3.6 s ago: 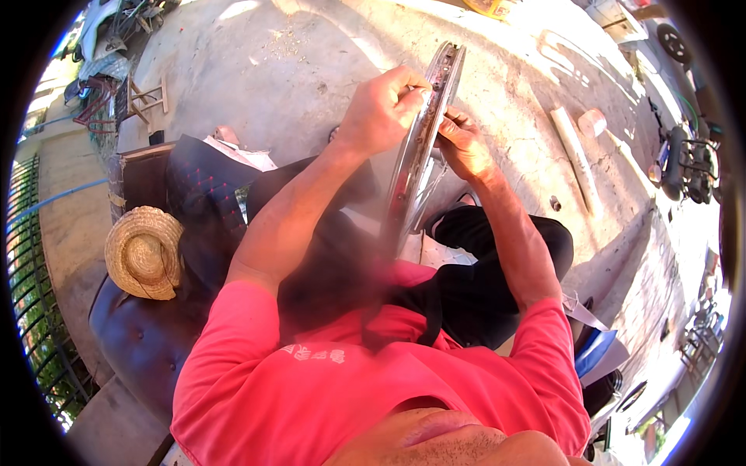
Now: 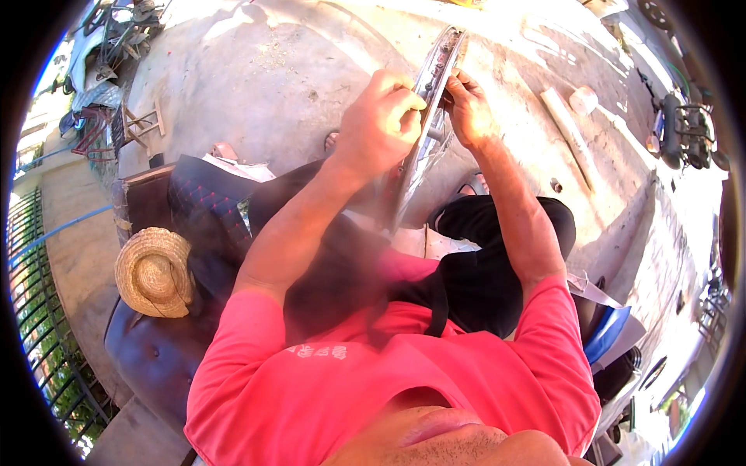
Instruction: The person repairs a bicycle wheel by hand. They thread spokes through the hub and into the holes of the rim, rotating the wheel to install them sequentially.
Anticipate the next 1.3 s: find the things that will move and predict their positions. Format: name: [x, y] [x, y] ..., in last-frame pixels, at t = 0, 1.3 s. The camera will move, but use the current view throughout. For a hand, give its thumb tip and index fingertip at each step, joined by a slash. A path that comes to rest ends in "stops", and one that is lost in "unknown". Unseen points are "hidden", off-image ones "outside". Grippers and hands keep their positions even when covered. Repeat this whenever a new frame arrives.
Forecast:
left hand: [411, 112]/[418, 106] [392, 92]/[401, 83]
right hand: [448, 75]/[434, 74] [408, 102]/[398, 97]

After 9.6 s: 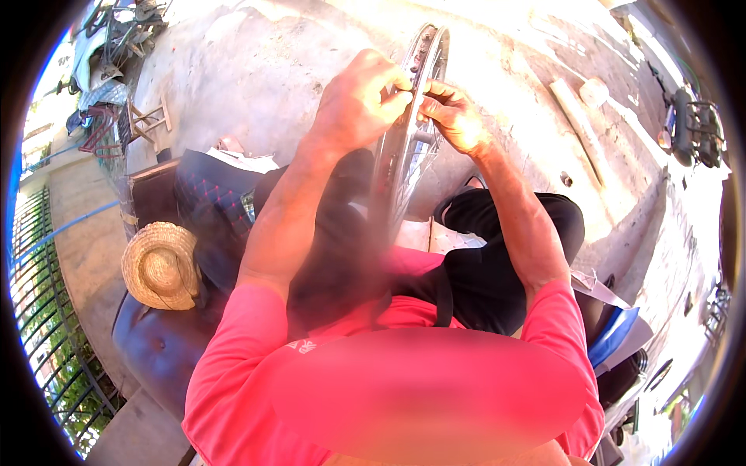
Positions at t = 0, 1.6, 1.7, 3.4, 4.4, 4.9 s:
left hand: [399, 93]/[404, 83] [388, 82]/[398, 67] [389, 81]/[398, 67] [396, 76]/[395, 64] [392, 73]/[394, 62] [395, 68]/[393, 56]

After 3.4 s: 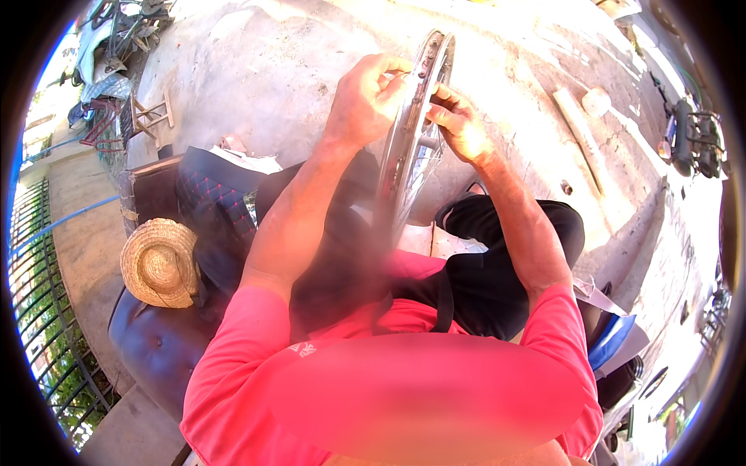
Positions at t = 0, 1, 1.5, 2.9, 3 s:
silver spoked bicycle wheel: [416, 140] [415, 140] [416, 139] [416, 124] [416, 125]
left hand: [407, 81]/[406, 70] [404, 79]/[405, 68] [406, 74]/[404, 62] [422, 82]/[406, 51] [420, 82]/[403, 51]
right hand: [423, 106]/[411, 90] [423, 108]/[408, 97] [421, 111]/[405, 97] [460, 136]/[462, 131] [459, 137]/[459, 131]

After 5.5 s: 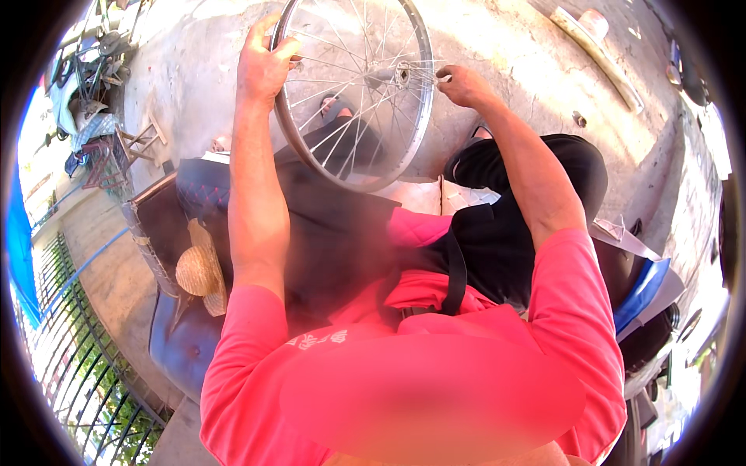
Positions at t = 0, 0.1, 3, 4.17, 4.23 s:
silver spoked bicycle wheel: [359, 82] [358, 82] [361, 81] [377, 84] [380, 84]
left hand: [296, 35]/[281, 18] [297, 37]/[282, 19] [300, 26]/[288, 12] outside outside
right hand: [443, 84]/[442, 74] [437, 83]/[436, 73] [409, 96]/[415, 87] [433, 85]/[435, 79] [435, 84]/[436, 78]

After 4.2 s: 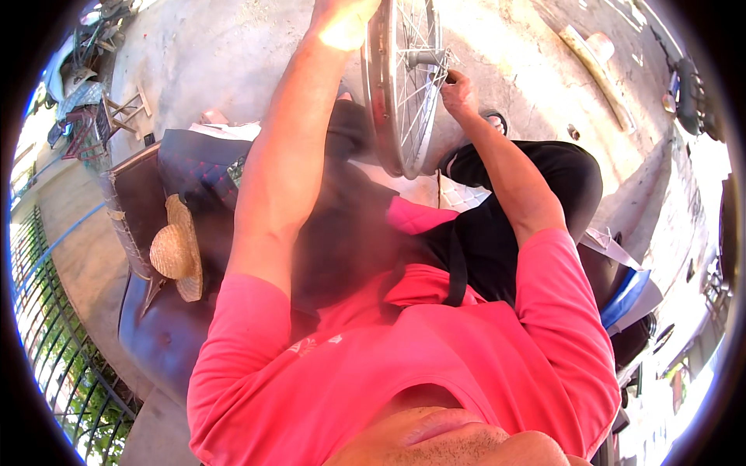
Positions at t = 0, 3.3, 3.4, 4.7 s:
silver spoked bicycle wheel: [404, 68] [413, 66] [416, 66] [423, 68]
right hand: [441, 80]/[442, 75] [445, 104]/[444, 105] [446, 102]/[447, 101] [451, 96]/[450, 94]

